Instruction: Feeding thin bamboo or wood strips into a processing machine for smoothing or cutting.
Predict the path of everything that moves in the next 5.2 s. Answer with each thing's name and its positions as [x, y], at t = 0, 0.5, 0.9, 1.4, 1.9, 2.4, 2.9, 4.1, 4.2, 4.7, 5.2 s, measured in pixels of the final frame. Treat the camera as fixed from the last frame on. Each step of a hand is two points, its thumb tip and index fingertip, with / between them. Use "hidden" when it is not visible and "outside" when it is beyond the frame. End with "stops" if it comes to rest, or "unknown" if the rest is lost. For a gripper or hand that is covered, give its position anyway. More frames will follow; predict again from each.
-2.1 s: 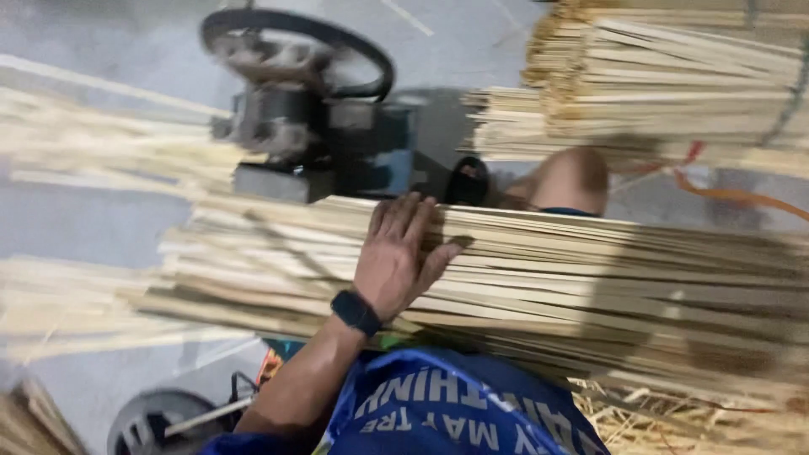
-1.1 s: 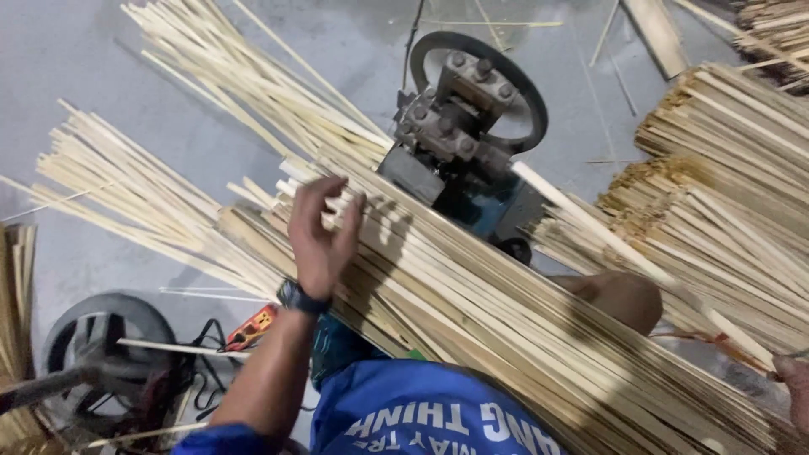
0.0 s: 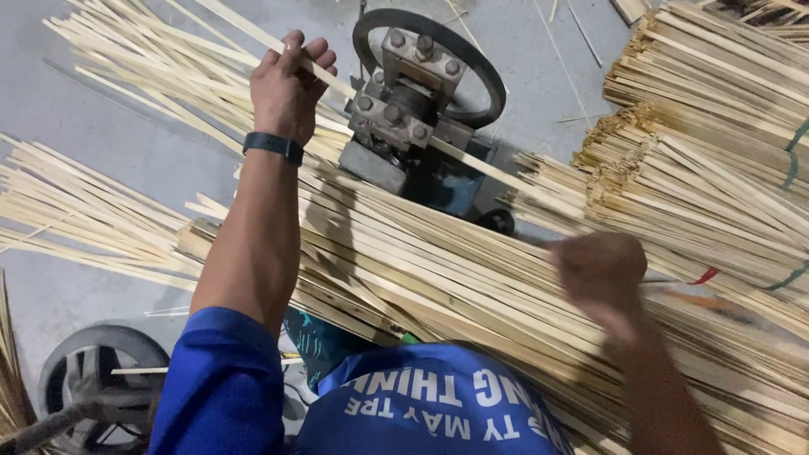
bunch of thin bamboo strips: hidden hidden hidden hidden hidden hidden [221, 86] [272, 93] [275, 92] [260, 82] [243, 84]
thin bamboo strip: [348, 91] [209, 54] [239, 73] [274, 71] [283, 76] [254, 71] hidden hidden hidden hidden hidden
thin bamboo strip: hidden [584, 224] [597, 219] [542, 207] [339, 95] [231, 42] hidden hidden hidden hidden hidden
thin bamboo strip: hidden hidden hidden hidden [507, 248] [536, 270] [588, 264] [349, 108] [333, 99] [238, 46] hidden
thin bamboo strip: hidden hidden hidden hidden hidden hidden hidden hidden hidden [618, 244] [452, 166]
left hand: [289, 41]/[301, 34] [210, 40]/[226, 30] [239, 55]/[258, 60] [291, 49]/[299, 58] [274, 44]/[297, 50] [247, 32]/[267, 40] [200, 43]/[234, 47] [265, 44]/[290, 57] [268, 46]/[292, 58] [246, 39]/[272, 52] [229, 39]/[251, 65]
right hand: [565, 264]/[561, 251] [705, 270]/[707, 279] [688, 262]/[692, 272] [594, 240]/[597, 229] [488, 255]/[496, 238] [556, 270]/[545, 277] [637, 282]/[643, 267] [531, 256]/[533, 255] [573, 265]/[572, 261] [656, 263]/[655, 263] [503, 266]/[510, 251]

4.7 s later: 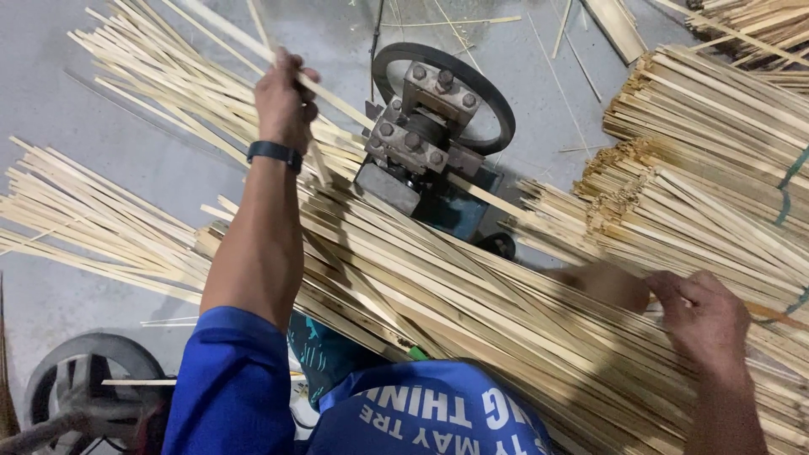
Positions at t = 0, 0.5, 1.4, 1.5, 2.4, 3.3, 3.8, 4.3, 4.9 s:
bunch of thin bamboo strips: [283, 88] [268, 89] [245, 72] [245, 71] [294, 84] [265, 89] [308, 86] [277, 81] [286, 86]
thin bamboo strip: [619, 263] [463, 179] hidden hidden hidden hidden hidden hidden hidden
thin bamboo strip: hidden hidden [598, 253] [566, 232] [303, 71] hidden hidden hidden hidden
thin bamboo strip: hidden hidden hidden hidden [632, 299] [546, 212] [351, 94] [268, 53] hidden
thin bamboo strip: hidden hidden hidden hidden hidden hidden hidden [638, 303] [542, 225]
left hand: [275, 47]/[297, 61] [260, 46]/[277, 71] [240, 40]/[264, 57] [234, 40]/[262, 58] [292, 45]/[301, 64] [277, 56]/[283, 77] [319, 49]/[321, 68] [277, 41]/[285, 60] [296, 59]/[300, 76]
right hand: [656, 283]/[655, 283] [511, 278]/[518, 265] [616, 257]/[616, 259] [576, 250]/[584, 246] [673, 322]/[675, 317] [652, 276]/[665, 251] [524, 273]/[526, 269] [683, 322]/[693, 329] [556, 266]/[562, 255]

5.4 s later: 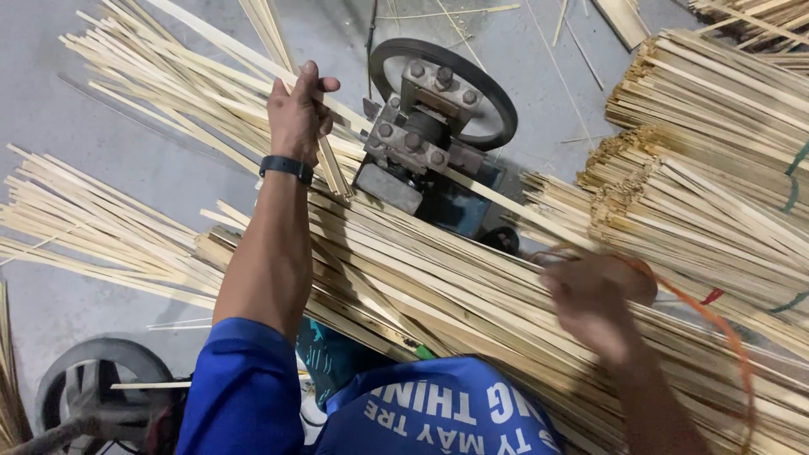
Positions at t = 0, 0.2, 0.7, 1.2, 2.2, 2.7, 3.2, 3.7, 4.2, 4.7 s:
bunch of thin bamboo strips: [293, 91] [288, 92] [241, 79] [283, 86] [252, 79] [244, 87] [276, 88] [293, 89] [293, 92] [251, 87]
thin bamboo strip: [360, 123] [292, 81] hidden hidden hidden hidden hidden hidden hidden hidden
thin bamboo strip: hidden [593, 293] [634, 270] [552, 225] [236, 66] hidden hidden hidden hidden hidden
thin bamboo strip: hidden hidden hidden hidden [639, 279] [638, 279] [632, 271] [487, 198] [306, 97] hidden
left hand: [310, 60]/[306, 76] [306, 64]/[303, 77] [246, 52]/[258, 71] [303, 61]/[301, 73] [264, 54]/[267, 68] [274, 76]/[275, 89] [313, 82]/[302, 89] [317, 74]/[315, 85] [315, 74]/[314, 85] [265, 58]/[272, 75]
right hand: [547, 277]/[546, 277] [622, 309]/[627, 304] [702, 301]/[714, 310] [593, 264]/[596, 261] [714, 316]/[717, 321] [719, 313]/[722, 318] [692, 299]/[698, 300] [610, 280]/[613, 268] [519, 269]/[523, 262] [617, 304]/[610, 288]

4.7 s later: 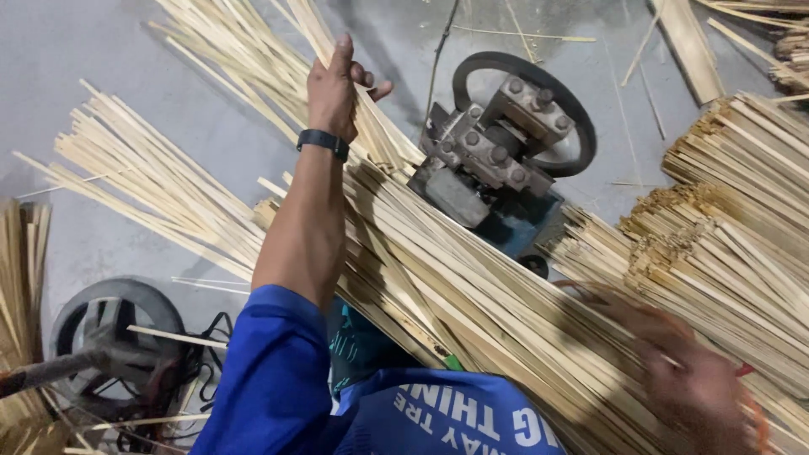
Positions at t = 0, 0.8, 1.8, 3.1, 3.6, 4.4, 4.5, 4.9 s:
bunch of thin bamboo strips: [329, 63] [352, 73] [373, 66] [343, 45] [366, 57] [359, 51] [352, 44] [312, 24]
thin bamboo strip: hidden [672, 317] [401, 82] hidden hidden hidden hidden hidden
thin bamboo strip: hidden hidden hidden [650, 299] [513, 187] [350, 36] [338, 27] hidden
thin bamboo strip: hidden hidden hidden hidden hidden [680, 321] [655, 307] [588, 259]
left hand: [350, 38]/[350, 55] [386, 66]/[381, 77] [399, 51]/[398, 60] [365, 29]/[362, 54] [400, 56]/[391, 62] [382, 40]/[376, 52] [376, 34]/[373, 50] [337, 16]/[335, 38]
right hand: [645, 348]/[639, 329] [741, 365]/[743, 372] [539, 279]/[543, 270] [712, 344]/[719, 347] [568, 290]/[568, 288] [716, 343]/[713, 343] [681, 322]/[681, 320] [574, 280]/[585, 265]

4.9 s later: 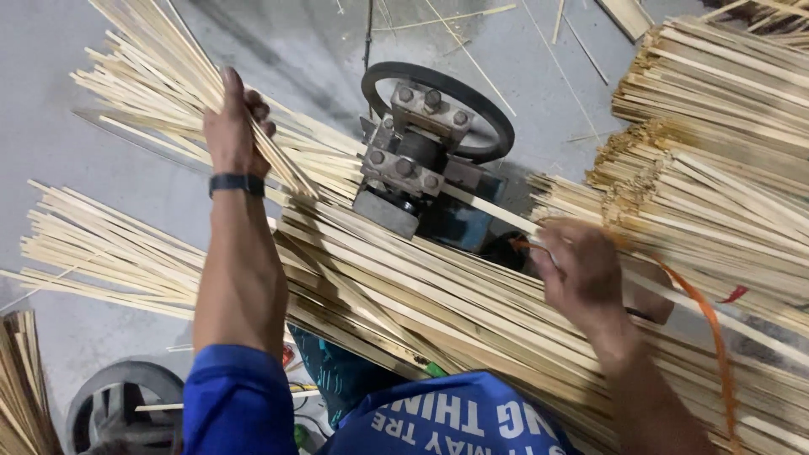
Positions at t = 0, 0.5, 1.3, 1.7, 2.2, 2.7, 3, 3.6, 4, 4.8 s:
bunch of thin bamboo strips: [212, 82] [256, 98] [230, 93] [253, 99] [262, 90] [228, 74] [220, 68] [270, 76] [250, 82] [252, 86]
thin bamboo strip: [544, 233] [347, 139] hidden hidden hidden hidden hidden hidden hidden hidden
thin bamboo strip: hidden hidden [616, 259] [532, 229] [334, 133] [161, 48] hidden hidden hidden hidden
thin bamboo strip: hidden hidden hidden hidden [557, 275] [623, 266] [524, 225] [277, 101] [170, 54] hidden
thin bamboo strip: hidden hidden hidden hidden hidden hidden hidden hidden [581, 287] [532, 226]
left hand: [233, 69]/[242, 88] [294, 95]/[288, 100] [259, 87]/[264, 98] [298, 108]/[290, 111] [305, 101]/[298, 105] [272, 90]/[276, 100] [282, 96]/[284, 109] [324, 114]/[311, 114] [284, 101]/[286, 107] [307, 117]/[293, 113]
right hand: [535, 257]/[544, 238] [510, 276]/[508, 272] [640, 277]/[655, 267] [540, 261]/[545, 249] [578, 280]/[580, 276] [656, 278]/[656, 281] [544, 256]/[549, 240] [511, 276]/[512, 268] [595, 302]/[589, 293] [531, 259]/[532, 253]

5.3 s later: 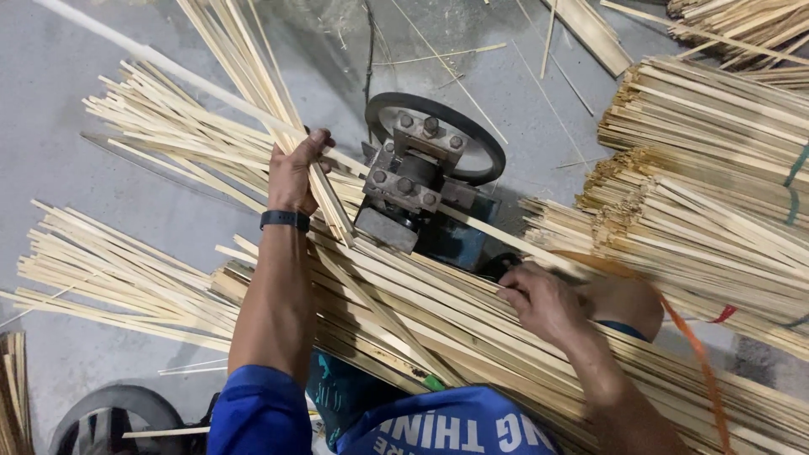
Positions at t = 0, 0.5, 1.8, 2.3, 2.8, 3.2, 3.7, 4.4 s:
bunch of thin bamboo strips: [269, 104] [242, 102] [263, 93] [201, 95] [132, 200] [60, 308] [42, 335] [123, 300]
thin bamboo strip: [310, 142] [189, 95] hidden hidden hidden hidden hidden hidden
thin bamboo strip: hidden [644, 311] [265, 103] hidden hidden hidden hidden hidden
left hand: [319, 135]/[307, 132] [278, 116]/[281, 121] [304, 118]/[311, 117] [233, 97]/[242, 103] [184, 208]/[172, 214] [124, 296]/[126, 295] [109, 327]/[120, 329] [266, 322]/[244, 332]
right hand: [504, 292]/[504, 289] [688, 318]/[690, 319] unknown

